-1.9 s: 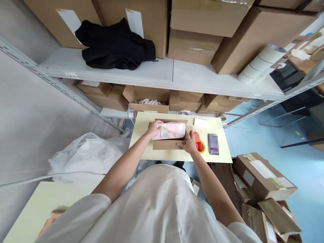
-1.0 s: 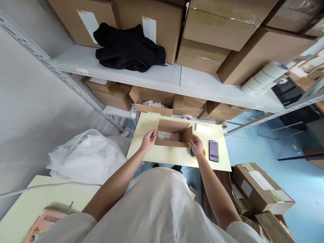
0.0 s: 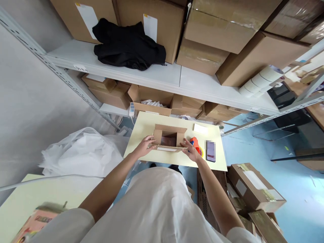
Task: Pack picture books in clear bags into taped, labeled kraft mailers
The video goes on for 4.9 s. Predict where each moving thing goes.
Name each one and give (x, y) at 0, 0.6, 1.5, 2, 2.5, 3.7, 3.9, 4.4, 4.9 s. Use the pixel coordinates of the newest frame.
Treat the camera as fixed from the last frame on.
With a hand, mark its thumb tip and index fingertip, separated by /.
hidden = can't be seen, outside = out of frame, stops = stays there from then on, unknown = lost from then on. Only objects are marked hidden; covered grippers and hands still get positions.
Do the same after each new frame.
blue and orange tape dispenser: (196, 146) (196, 146) (196, 146) (196, 146) (200, 137) (178, 138) (177, 138) (180, 139) (180, 139)
left hand: (155, 145)/(157, 142) (156, 140)/(153, 132) (162, 143)/(164, 134) (166, 147)/(168, 136) (165, 149)/(169, 138) (169, 134)/(168, 136) (162, 133)/(161, 135) (152, 138)/(152, 140) (156, 138)/(151, 133)
right hand: (182, 150)/(180, 144) (181, 141)/(189, 128) (176, 145)/(179, 136) (190, 150)/(194, 147) (205, 140)/(202, 144) (182, 134)/(188, 141) (182, 135)/(189, 141) (183, 135)/(191, 142) (184, 136)/(192, 142)

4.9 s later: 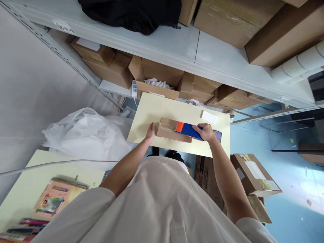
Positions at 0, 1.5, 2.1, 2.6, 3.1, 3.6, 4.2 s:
small kraft mailer box: (173, 131) (174, 122) (172, 123) (170, 124) (169, 126) (170, 126) (175, 122)
blue and orange tape dispenser: (188, 130) (196, 128) (202, 131) (196, 129) (202, 136) stops
left hand: (160, 125)/(155, 118) (188, 139)/(185, 119) (185, 142)/(188, 124) (192, 140)/(190, 123) (156, 123)/(147, 115) (159, 130)/(156, 119) (164, 119)/(164, 116)
right hand: (192, 125)/(201, 133) (200, 124)/(205, 129) (204, 128)/(208, 133) (199, 129)/(201, 133) (198, 142)/(203, 136) (179, 134)/(184, 122) (187, 125)/(188, 122)

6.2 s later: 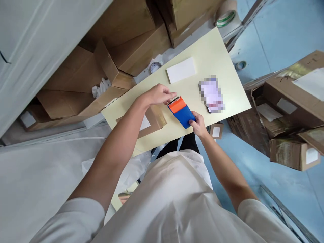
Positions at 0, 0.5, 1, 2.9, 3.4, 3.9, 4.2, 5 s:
small kraft mailer box: (146, 122) (146, 122) (146, 122) (138, 120) (139, 121) (138, 120) (129, 121) (132, 120)
blue and orange tape dispenser: (181, 112) (180, 114) (180, 129) (160, 104) (173, 121) (172, 127) (163, 106) (165, 120)
left hand: (176, 96)/(172, 100) (175, 101)/(172, 101) (163, 106)/(163, 103) (148, 107)/(146, 95) (147, 108)/(145, 96) (134, 108)/(120, 98) (144, 120)/(134, 102) (140, 117)/(126, 103)
right hand: (190, 122)/(189, 120) (187, 122)/(187, 122) (185, 122)/(181, 129) (157, 107)/(159, 95) (177, 130)/(171, 113) (171, 135)/(172, 119) (162, 113)/(157, 100) (164, 128)/(164, 112)

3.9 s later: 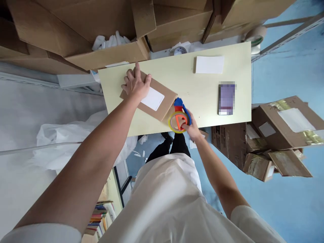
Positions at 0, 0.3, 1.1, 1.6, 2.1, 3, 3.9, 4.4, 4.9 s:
small kraft mailer box: (150, 96) (141, 91) (145, 92) (145, 86) (144, 87) (144, 88) (144, 93) (144, 94) (145, 96)
blue and orange tape dispenser: (179, 117) (178, 92) (173, 108) (174, 82) (176, 118) (184, 124) (218, 18) hidden hidden
left hand: (153, 80)/(140, 62) (160, 96)/(156, 74) (156, 92)/(146, 70) (157, 87)/(151, 63) (156, 86)/(146, 66) (155, 86)/(148, 67) (133, 104)/(119, 95) (132, 105)/(118, 96) (128, 110)/(125, 105)
right hand: (180, 124)/(185, 108) (181, 97)/(178, 83) (175, 114)/(179, 99) (176, 88)/(174, 74) (178, 125)/(182, 110) (191, 125)/(182, 111) unknown

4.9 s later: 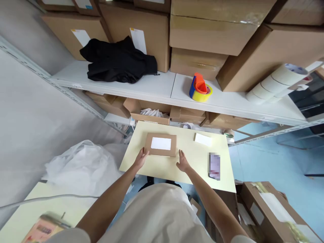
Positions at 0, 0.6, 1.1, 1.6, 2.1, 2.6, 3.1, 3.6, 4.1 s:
small kraft mailer box: (160, 144) (165, 151) (166, 150) (166, 151) (165, 150) (161, 150) stops
white adhesive label: (203, 139) (203, 139) (203, 139) (203, 139) (203, 139) (203, 139) (204, 138) (206, 133) (196, 129)
left hand: (149, 150)/(146, 146) (151, 146)/(151, 149) (149, 148)/(152, 149) (148, 149)/(150, 145) (153, 147)/(158, 142) (193, 142)/(193, 140) (194, 143)/(193, 142) (202, 139)/(204, 134) (193, 129)/(190, 124)
right hand: (177, 161)/(178, 148) (178, 153)/(177, 154) (180, 152)/(181, 149) (179, 151)/(180, 151) (186, 149)/(186, 146) (203, 145)/(202, 140) (206, 145)/(203, 145) (206, 139)/(203, 138) (203, 134)/(200, 135)

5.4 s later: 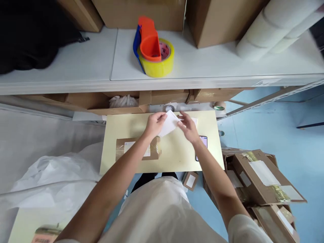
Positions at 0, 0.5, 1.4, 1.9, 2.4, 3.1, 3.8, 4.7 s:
white adhesive label: (169, 124) (120, 176) outside outside (50, 242) (163, 171) (102, 162) (124, 175)
label backing paper: hidden hidden hidden hidden (40, 208) (108, 103) hidden hidden
left hand: (167, 115)/(168, 115) (119, 185)/(125, 178) outside outside (45, 230)/(42, 237) (99, 107)/(104, 107) (111, 182)/(117, 178) (110, 173)/(113, 172)
right hand: (180, 121)/(180, 112) (128, 194)/(119, 183) outside outside (84, 237)/(95, 226) (168, 185)/(172, 183) (112, 175)/(118, 175) (144, 171)/(148, 171)

